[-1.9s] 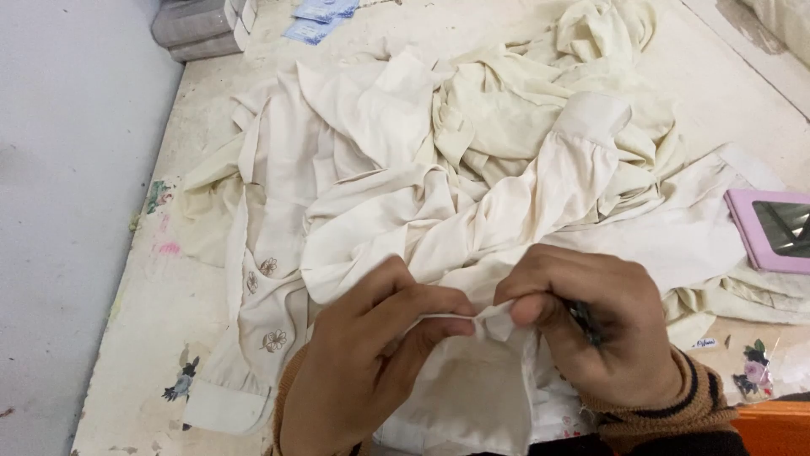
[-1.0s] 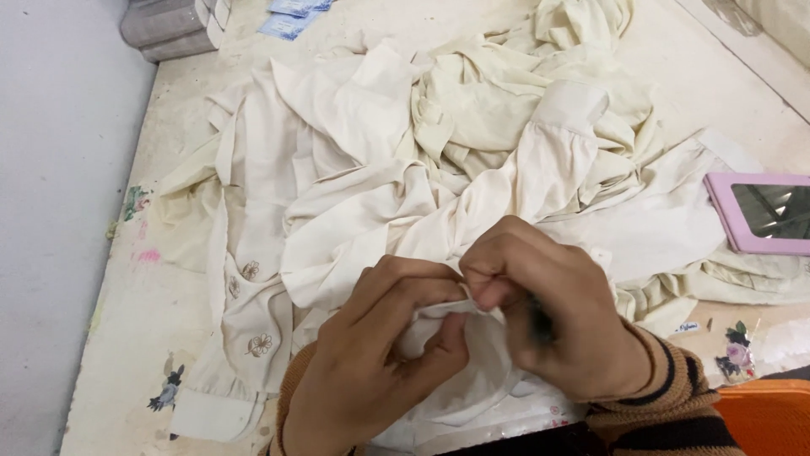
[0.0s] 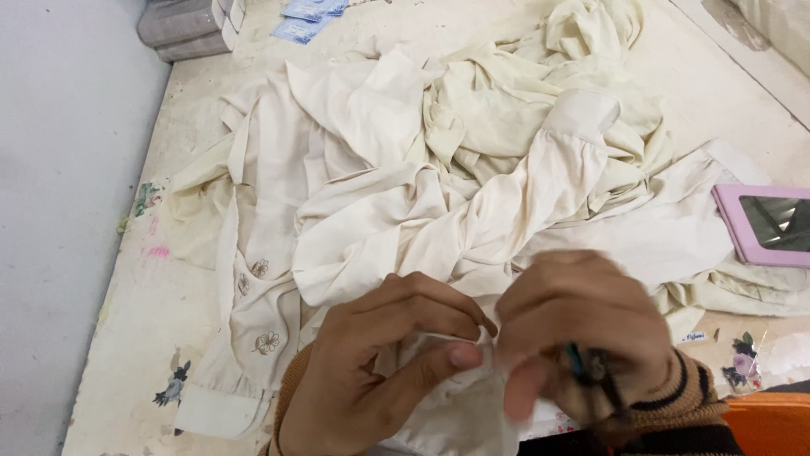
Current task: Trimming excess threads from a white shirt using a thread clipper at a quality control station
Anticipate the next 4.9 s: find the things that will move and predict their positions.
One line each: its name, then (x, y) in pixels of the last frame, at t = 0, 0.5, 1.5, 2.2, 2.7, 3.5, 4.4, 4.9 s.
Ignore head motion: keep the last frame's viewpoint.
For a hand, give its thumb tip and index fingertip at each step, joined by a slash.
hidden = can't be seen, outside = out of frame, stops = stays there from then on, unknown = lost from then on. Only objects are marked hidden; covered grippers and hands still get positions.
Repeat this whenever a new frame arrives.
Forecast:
white shirt: (468, 386) (460, 374) (467, 351) (471, 360) (469, 351) (481, 359) (465, 364) (466, 355)
teal-handled thread clipper: (590, 370) (558, 309) (607, 388) (574, 307) (617, 345) (583, 282) (577, 375) (598, 302)
left hand: (479, 349)/(482, 343) (448, 325)/(471, 330) (439, 334)/(466, 305) (450, 334)/(476, 310) (446, 318)/(446, 307) (453, 328)/(444, 329) (470, 322)/(468, 276) (446, 318)/(443, 276)
right hand: (504, 417)/(501, 359) (533, 356)/(511, 314) (521, 417)/(505, 361) (542, 304)/(513, 303) (544, 275)/(530, 301) (621, 304)/(556, 250) (504, 319)/(492, 316) (567, 343)/(548, 304)

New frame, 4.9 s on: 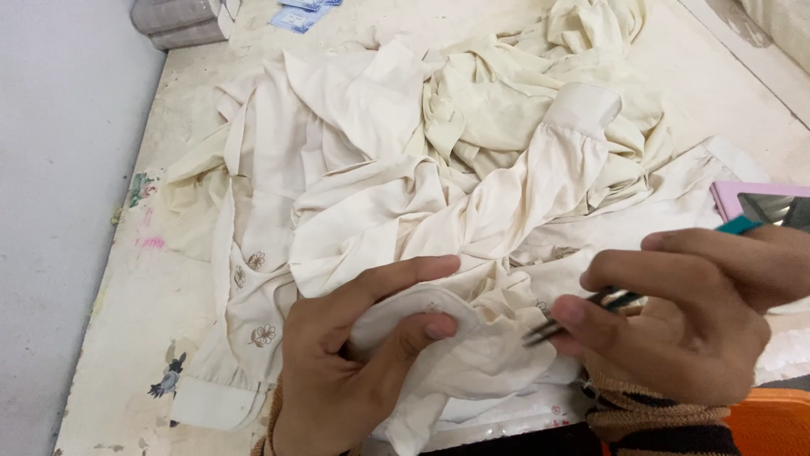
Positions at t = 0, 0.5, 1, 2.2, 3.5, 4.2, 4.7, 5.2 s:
white shirt: (471, 352) (475, 356) (466, 361) (465, 343) (456, 308) (452, 315) (475, 322) (459, 341)
teal-handled thread clipper: (607, 300) (603, 306) (570, 337) (521, 285) (520, 306) (587, 309) (802, 300) (617, 347)
left hand: (451, 314)/(448, 272) (466, 315)/(462, 270) (444, 295)/(460, 236) (427, 295)/(445, 245) (455, 333)/(463, 340) (440, 390)/(464, 406) (413, 345)/(410, 304) (413, 282)/(430, 294)
right hand: (574, 342)/(556, 302) (567, 332)/(554, 308) (461, 319)/(478, 293) (520, 261)/(517, 260) (558, 298)/(531, 287) (486, 330)/(507, 336) (706, 260)/(716, 272) (520, 289)/(515, 281)

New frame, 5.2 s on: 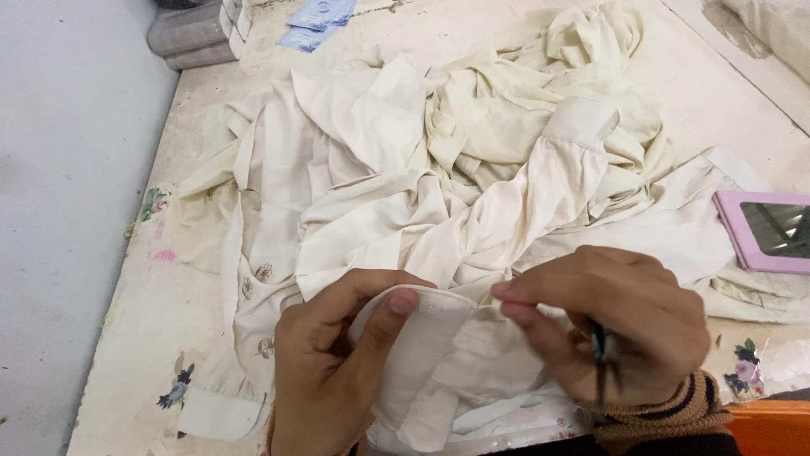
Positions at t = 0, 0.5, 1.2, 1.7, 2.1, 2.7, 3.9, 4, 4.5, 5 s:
white shirt: (453, 348) (444, 350) (437, 343) (438, 339) (456, 344) (462, 347) (464, 339) (462, 335) (500, 287) (472, 305)
teal-handled thread clipper: (604, 352) (548, 405) (568, 416) (555, 419) (565, 322) (492, 285) (524, 263) (535, 276) (602, 185) (602, 249)
left hand: (409, 291)/(427, 303) (421, 292)/(436, 300) (397, 280)/(410, 275) (412, 276)/(418, 266) (434, 289)/(444, 275) (429, 287)/(443, 274) (427, 288)/(437, 277) (424, 285)/(434, 276) (479, 334)/(485, 336) (425, 282)/(424, 293)
right hand: (511, 296)/(506, 289) (483, 338)/(475, 314) (484, 336)/(483, 320) (479, 402)/(468, 387) (488, 332)/(518, 251) (510, 265)/(490, 264) (533, 249)/(504, 265) (519, 267)/(506, 249) (520, 133)/(583, 94) (509, 231)/(534, 190)

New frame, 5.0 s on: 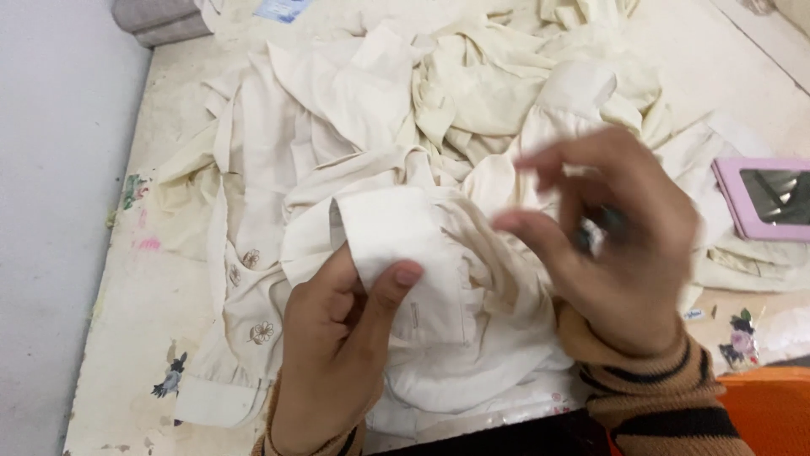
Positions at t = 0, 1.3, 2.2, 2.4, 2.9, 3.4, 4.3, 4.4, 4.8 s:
white shirt: (458, 291) (432, 334) (424, 318) (431, 322) (428, 323) (385, 297) (457, 281) (457, 282) (491, 327)
teal-handled thread clipper: (597, 228) (522, 246) (549, 258) (554, 268) (486, 232) (529, 348) (669, 133) (634, 99) (609, 221)
left hand: (407, 267)/(407, 279) (381, 280)/(406, 286) (366, 250)/(378, 289) (425, 264)/(408, 264) (395, 257)/(377, 278) (332, 209)/(326, 235) (407, 248)/(425, 228) (413, 239)/(431, 223) (490, 299)/(493, 259)
right hand: (496, 210)/(524, 164) (517, 260)/(510, 222) (456, 257)/(463, 244) (462, 262)/(470, 259) (488, 254)/(474, 214) (448, 337)/(419, 360) (622, 80)/(612, 100) (588, 47)/(572, 78) (587, 242)/(544, 282)

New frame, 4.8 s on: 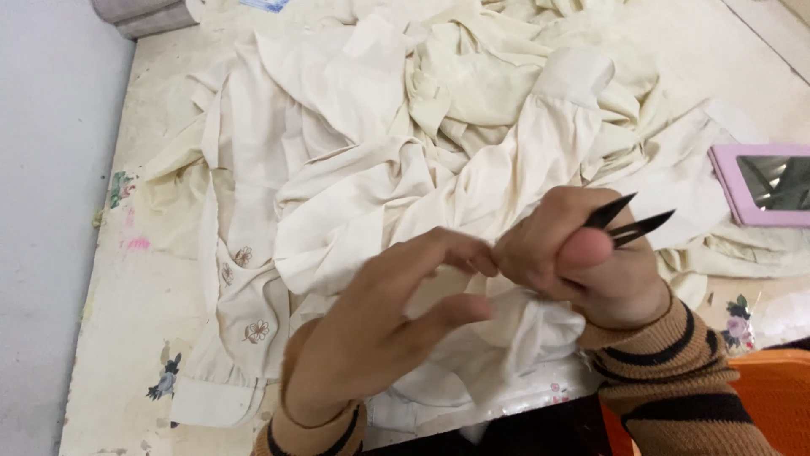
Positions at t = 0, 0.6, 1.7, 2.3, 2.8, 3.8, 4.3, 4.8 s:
white shirt: (494, 336) (476, 346) (472, 341) (485, 341) (441, 345) (481, 345) (477, 357) (479, 348)
teal-handled thread clipper: (614, 225) (571, 279) (624, 255) (604, 279) (509, 310) (584, 284) (543, 332) (629, 329)
left hand: (491, 306)/(492, 262) (457, 274)/(472, 252) (457, 289)/(460, 286) (486, 312)/(479, 303) (445, 252)/(439, 258) (442, 282)/(465, 274) (470, 290)/(459, 267) (472, 318)/(445, 300)
right hand: (592, 249)/(546, 287) (483, 300)/(501, 248) (540, 223)/(537, 232) (538, 261)/(534, 284) (430, 318)/(468, 263) (493, 280)/(495, 259) (474, 263)/(474, 267) (656, 378)/(561, 282)

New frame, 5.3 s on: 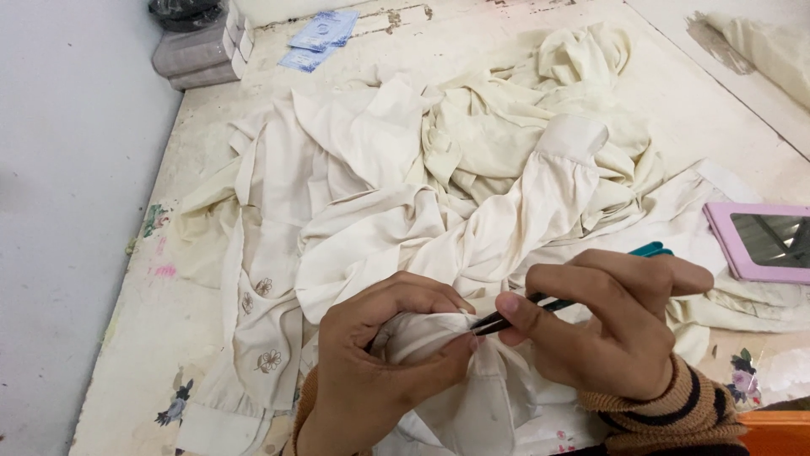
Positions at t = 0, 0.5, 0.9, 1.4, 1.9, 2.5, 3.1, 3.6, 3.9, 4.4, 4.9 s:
white shirt: (483, 367) (486, 368) (486, 368) (487, 370) (507, 385) (490, 375) (476, 351) (467, 348) (468, 345) (469, 374) (464, 375)
teal-handled thread clipper: (544, 303) (544, 296) (555, 301) (552, 300) (605, 364) (526, 284) (653, 384) (538, 333) (549, 339) (528, 408) (551, 399)
left hand: (479, 340)/(456, 319) (488, 341)/(467, 316) (488, 345)/(468, 320) (487, 343)/(471, 318) (514, 375)/(505, 346) (485, 355)/(470, 334) (447, 312)/(435, 272) (452, 283)/(456, 288) (437, 284)/(448, 274) (462, 309)/(472, 301) (445, 300)/(456, 304)
right hand: (506, 315)/(500, 297) (531, 296)/(504, 293) (530, 294)/(517, 307) (536, 292)/(515, 307) (543, 319)/(523, 341) (515, 285)/(510, 303) (579, 341)/(577, 324) (492, 303)/(505, 303) (468, 291)/(474, 266) (503, 339)/(473, 319) (474, 325)/(514, 333)

